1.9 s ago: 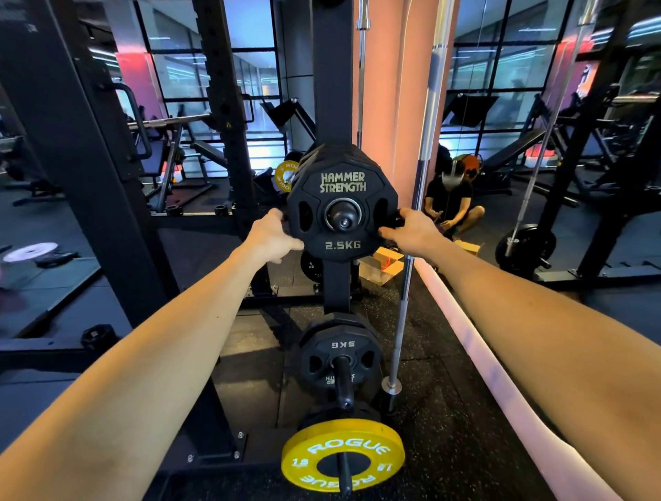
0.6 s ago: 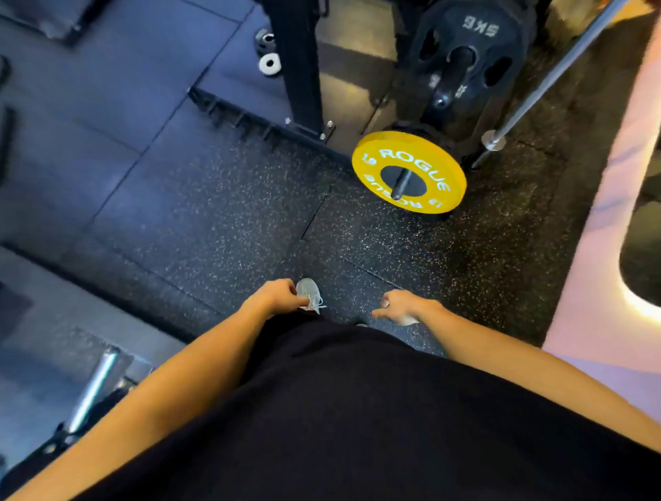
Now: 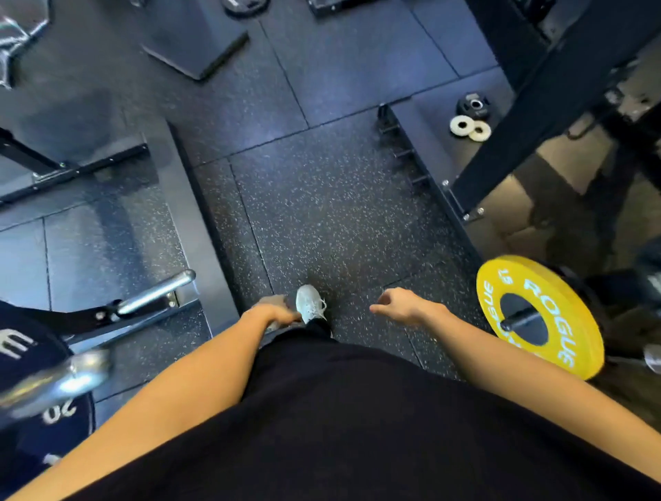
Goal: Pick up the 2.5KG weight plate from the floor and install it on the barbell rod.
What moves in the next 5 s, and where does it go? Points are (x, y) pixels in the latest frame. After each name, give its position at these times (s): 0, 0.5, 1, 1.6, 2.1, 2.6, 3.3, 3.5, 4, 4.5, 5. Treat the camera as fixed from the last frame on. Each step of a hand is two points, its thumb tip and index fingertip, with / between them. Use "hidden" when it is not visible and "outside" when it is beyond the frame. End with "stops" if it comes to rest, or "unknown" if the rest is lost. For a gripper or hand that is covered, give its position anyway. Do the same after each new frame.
left hand: (300, 310)/(287, 314) (240, 192)/(232, 198) (225, 93)/(219, 102) outside outside outside outside outside outside outside outside
right hand: (366, 302)/(378, 307) (301, 178)/(312, 182) (281, 83)/(291, 92) outside outside outside outside outside outside outside outside

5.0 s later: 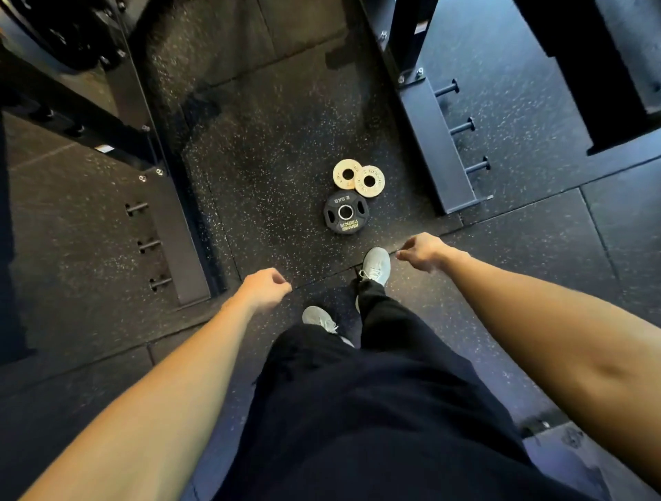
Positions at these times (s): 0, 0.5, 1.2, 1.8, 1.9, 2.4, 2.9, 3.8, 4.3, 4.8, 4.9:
black 2.5KG Hammer Strength plate: (346, 212) (346, 212) (346, 212) (342, 232) (342, 232) (342, 223) (382, 261) (645, 398) outside outside outside
left hand: (291, 279)/(288, 279) (312, 226)/(308, 230) (328, 214)/(321, 204) (319, 231)/(313, 221) (316, 230)/(310, 221) (306, 227)/(292, 211) (342, 248)/(339, 225) (640, 366)/(633, 345) outside outside outside
right hand: (394, 250)/(401, 252) (375, 199)/(382, 203) (363, 209)/(368, 205) (362, 231)/(370, 227) (363, 231)/(369, 230) (378, 222)/(384, 217) (420, 283)/(429, 278) outside outside outside outside

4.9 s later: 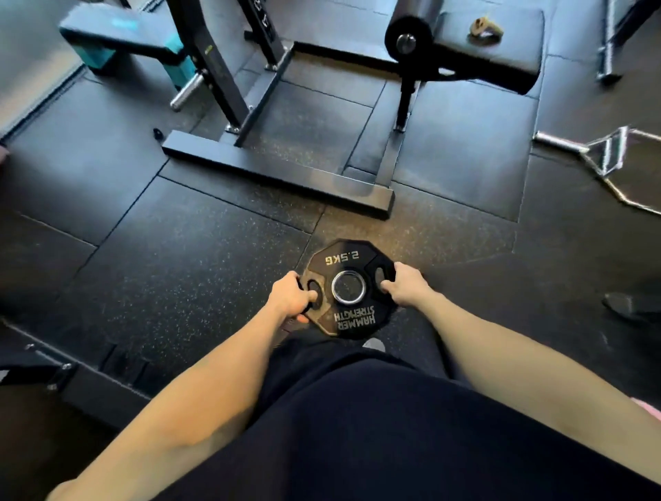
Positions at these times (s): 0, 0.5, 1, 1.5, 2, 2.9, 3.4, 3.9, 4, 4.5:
black 2.5KG Hammer Strength plate: (348, 287) (284, 216) (185, 136) (119, 81) (38, 66) outside outside outside outside outside
left hand: (312, 298)/(303, 288) (257, 229)/(246, 228) (163, 152)/(154, 156) (98, 93)/(91, 99) (18, 77)/(13, 84) outside outside outside outside outside
right hand: (381, 283)/(389, 277) (302, 195)/(307, 193) (203, 119)/(211, 118) (129, 63)/(136, 64) (49, 48)/(57, 51) outside outside outside outside outside

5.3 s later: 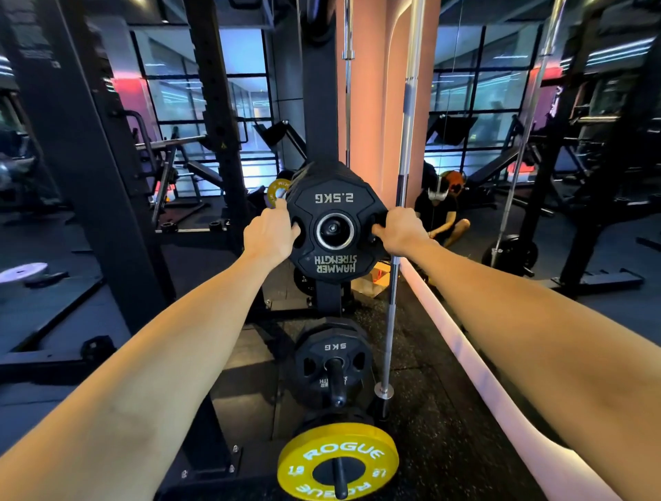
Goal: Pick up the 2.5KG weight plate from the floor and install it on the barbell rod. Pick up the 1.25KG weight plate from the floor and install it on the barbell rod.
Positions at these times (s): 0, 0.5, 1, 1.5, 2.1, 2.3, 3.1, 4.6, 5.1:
left hand: (293, 219)/(278, 206) (293, 221)/(282, 206) (297, 225)/(280, 207) (302, 300)/(288, 287) outside outside outside outside outside
right hand: (374, 226)/(386, 232) (370, 222)/(378, 220) (368, 222)/(376, 223) (371, 291)/(385, 281) outside outside outside outside outside

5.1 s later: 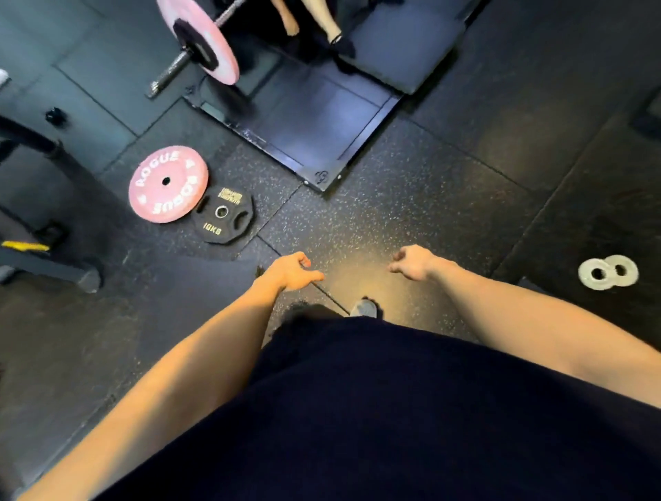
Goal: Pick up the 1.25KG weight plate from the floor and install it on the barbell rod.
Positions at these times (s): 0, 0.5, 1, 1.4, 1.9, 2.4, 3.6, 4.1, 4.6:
small cream Rogue plate: (598, 274) (598, 274) (598, 274) (598, 274) (598, 274) (598, 274) (599, 275) (616, 259) outside
left hand: (323, 275)/(309, 268) (379, 123)/(368, 120) (465, 26)/(460, 30) (574, 7)/(569, 13) outside outside (608, 265)/(610, 264) (621, 247)/(628, 255) outside
right hand: (386, 268)/(394, 264) (433, 140)/(441, 146) (506, 61)/(513, 76) (597, 62)/(593, 84) outside/(649, 113) outside (588, 276)/(582, 282) (609, 261)/(595, 269) outside

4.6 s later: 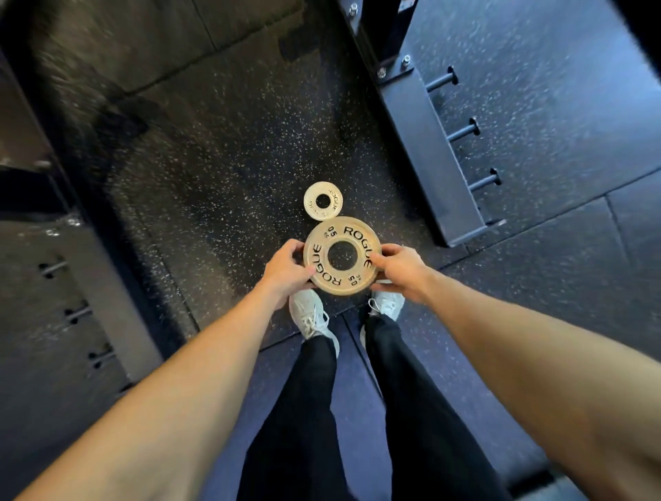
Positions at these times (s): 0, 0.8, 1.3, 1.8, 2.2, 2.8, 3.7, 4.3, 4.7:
small cream Rogue plate: (343, 255) (419, 426) outside outside outside outside outside hidden hidden
left hand: (313, 269)/(311, 254) (346, 413)/(347, 373) outside outside outside outside outside outside outside
right hand: (371, 253)/(366, 251) (474, 436)/(461, 418) outside outside outside outside outside outside outside

